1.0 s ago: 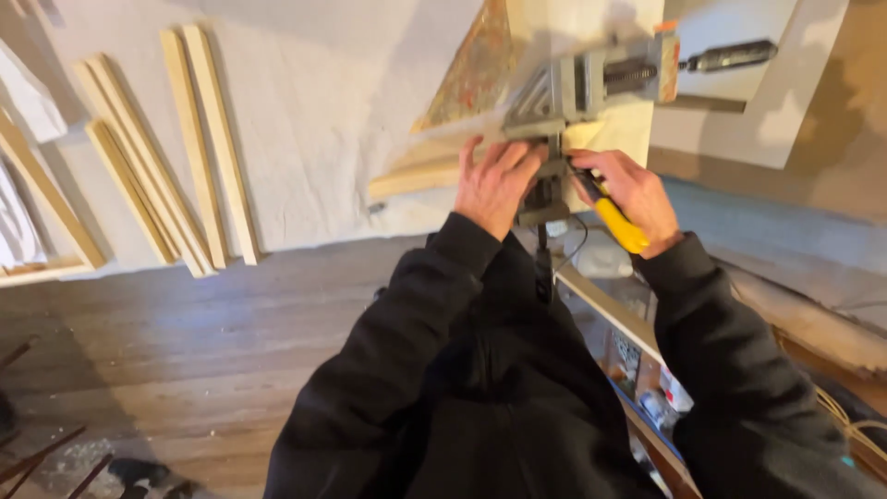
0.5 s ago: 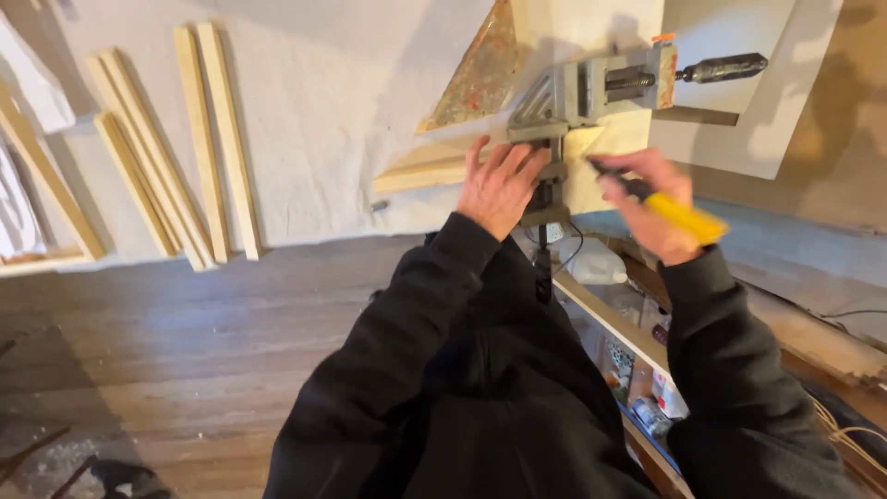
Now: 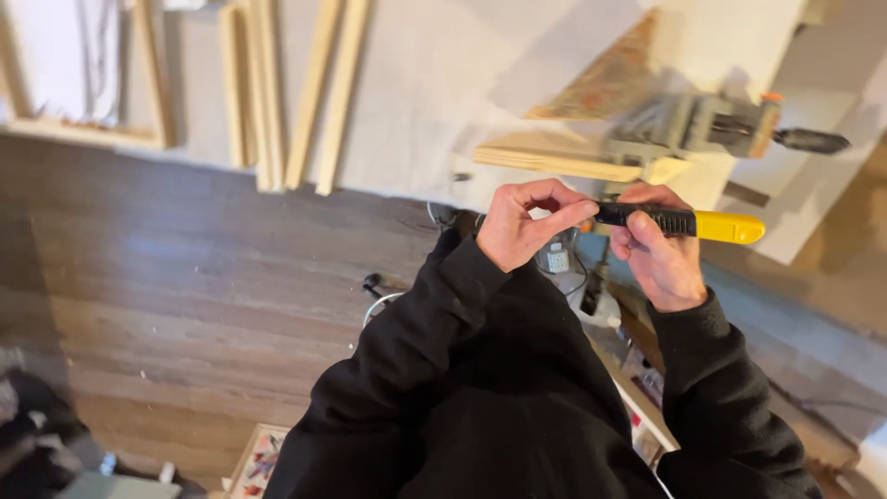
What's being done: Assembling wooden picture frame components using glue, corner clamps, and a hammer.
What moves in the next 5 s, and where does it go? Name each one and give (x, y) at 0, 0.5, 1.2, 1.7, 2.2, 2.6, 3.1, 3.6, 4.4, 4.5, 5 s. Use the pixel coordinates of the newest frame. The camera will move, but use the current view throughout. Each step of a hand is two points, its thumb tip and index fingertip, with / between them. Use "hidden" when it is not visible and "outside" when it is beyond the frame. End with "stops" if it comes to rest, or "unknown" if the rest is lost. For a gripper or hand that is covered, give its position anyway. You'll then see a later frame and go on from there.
yellow and black utility knife: (676, 222) (446, 82) (424, 37) (418, 83) stops
L-shaped wooden frame piece: (342, 90) (342, 90) (358, 51) (298, 257) (290, 300) (272, 299) (248, 322) (242, 312) (247, 309) (249, 311) (249, 319)
left hand: (585, 215)/(584, 208) (363, 248)/(375, 259) (364, 108)/(355, 80) (298, 283)/(284, 250) (320, 277)/(293, 265) (331, 253)/(294, 236) (313, 271)/(273, 247) (310, 269)/(270, 243) (317, 267)/(276, 240) stops
right hand: (643, 217)/(637, 204) (490, 77)/(498, 56) (460, 37)/(423, 28) outside outside outside outside outside outside outside outside

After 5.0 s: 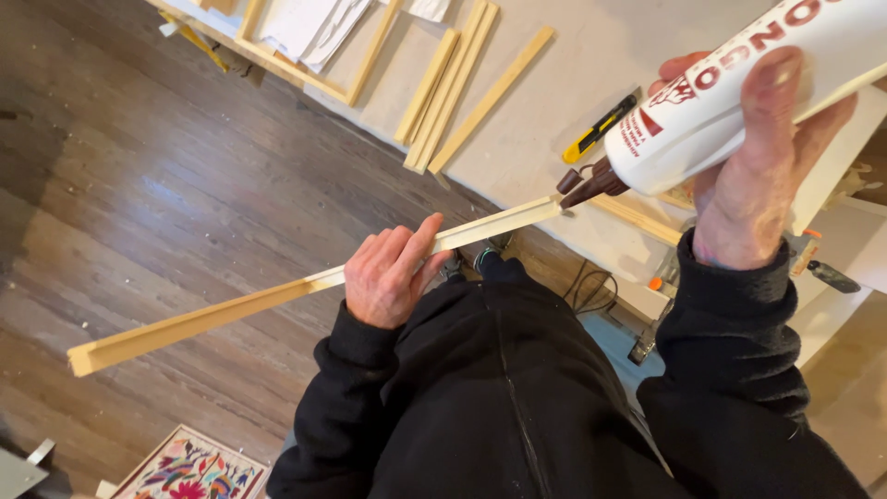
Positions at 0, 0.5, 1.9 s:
L-shaped wooden frame piece: (392, 258) (407, 253) (483, 240)
white glue bottle with brown nozzle: (732, 94) (693, 101) (500, 154)
left hand: (447, 250)/(435, 213) (460, 238)/(448, 212) (545, 235)/(531, 229)
right hand: (760, 83)/(777, 37) (761, 104)/(729, 43) (530, 152)/(508, 111)

